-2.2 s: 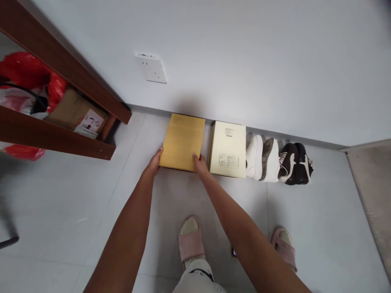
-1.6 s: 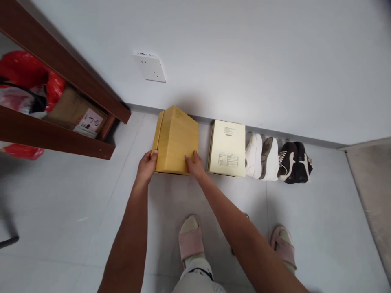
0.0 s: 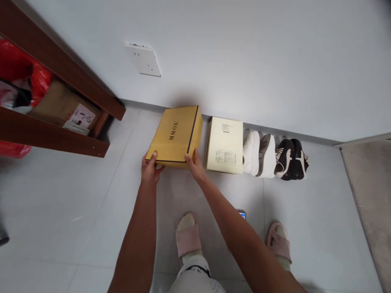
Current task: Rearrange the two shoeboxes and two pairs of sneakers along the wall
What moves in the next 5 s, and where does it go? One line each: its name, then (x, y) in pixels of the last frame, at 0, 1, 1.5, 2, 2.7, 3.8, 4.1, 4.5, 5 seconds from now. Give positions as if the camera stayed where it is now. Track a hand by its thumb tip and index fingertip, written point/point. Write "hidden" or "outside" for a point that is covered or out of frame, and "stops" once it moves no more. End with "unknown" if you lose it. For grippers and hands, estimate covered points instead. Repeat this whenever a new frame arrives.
left hand: (157, 153)/(152, 151) (197, 165)/(189, 155) unknown
right hand: (186, 155)/(195, 149) (234, 168)/(235, 160) (235, 163)/(237, 161) (231, 165)/(230, 159) (237, 163)/(237, 155) (236, 164)/(237, 155) (285, 167)/(284, 160) (274, 172)/(280, 173) (261, 175)/(263, 171)

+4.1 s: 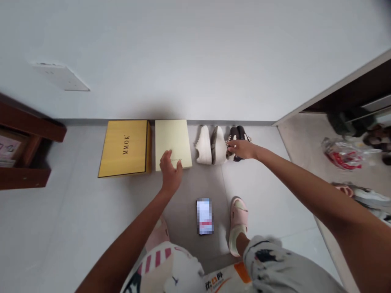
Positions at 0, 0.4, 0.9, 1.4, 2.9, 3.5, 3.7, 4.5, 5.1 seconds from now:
left hand: (180, 162)/(172, 152) (205, 155)/(200, 146) (207, 165)/(200, 160) (211, 160)/(209, 155) (204, 155)/(204, 153) (233, 166)/(228, 157) (234, 162)/(230, 155) (239, 153)/(236, 151) (235, 153)/(234, 153)
right hand: (225, 151)/(225, 147) (223, 158)/(227, 157) (216, 163)/(219, 160) (220, 158)/(222, 156) (213, 155)/(213, 154) unknown

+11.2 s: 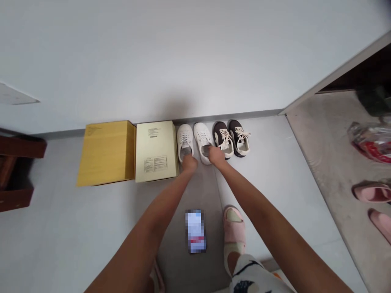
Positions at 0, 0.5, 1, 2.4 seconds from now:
white sneaker: (185, 143) (193, 140) (188, 142) (189, 144)
left hand: (197, 159)/(196, 156) (186, 152)/(191, 154) (203, 159)/(196, 146) (223, 184)/(228, 169)
right hand: (208, 155)/(207, 155) (218, 153)/(218, 157) (223, 161)/(222, 157) (249, 162)/(250, 158)

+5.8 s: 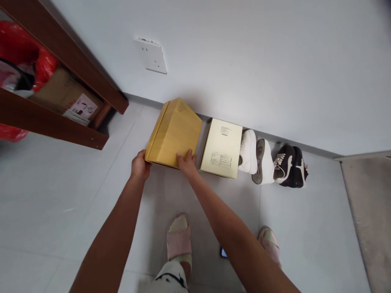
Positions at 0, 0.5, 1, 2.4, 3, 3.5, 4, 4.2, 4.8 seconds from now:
yellow shoebox: (175, 134) (179, 133) (185, 135) (177, 135) stops
left hand: (145, 150)/(148, 152) (155, 149)/(160, 152) unknown
right hand: (177, 153)/(190, 151) (172, 151)/(184, 145) (185, 153)/(194, 147) (183, 156)/(188, 152) (232, 165)/(231, 164) (235, 164)/(229, 162) (233, 163)/(237, 159) (231, 161)/(231, 157) (239, 163)/(238, 154)

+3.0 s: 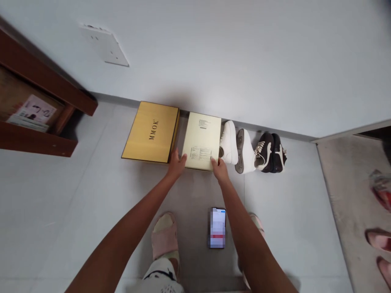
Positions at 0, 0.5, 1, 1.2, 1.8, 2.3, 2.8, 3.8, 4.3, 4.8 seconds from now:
left hand: (186, 154)/(182, 149) (184, 150)/(192, 153) unknown
right hand: (213, 158)/(214, 158) (215, 157)/(211, 155) (213, 156)/(219, 152) (211, 154)/(213, 151) (216, 155)/(218, 147) (224, 159)/(223, 152) (213, 159)/(211, 153) (268, 155)/(265, 148) unknown

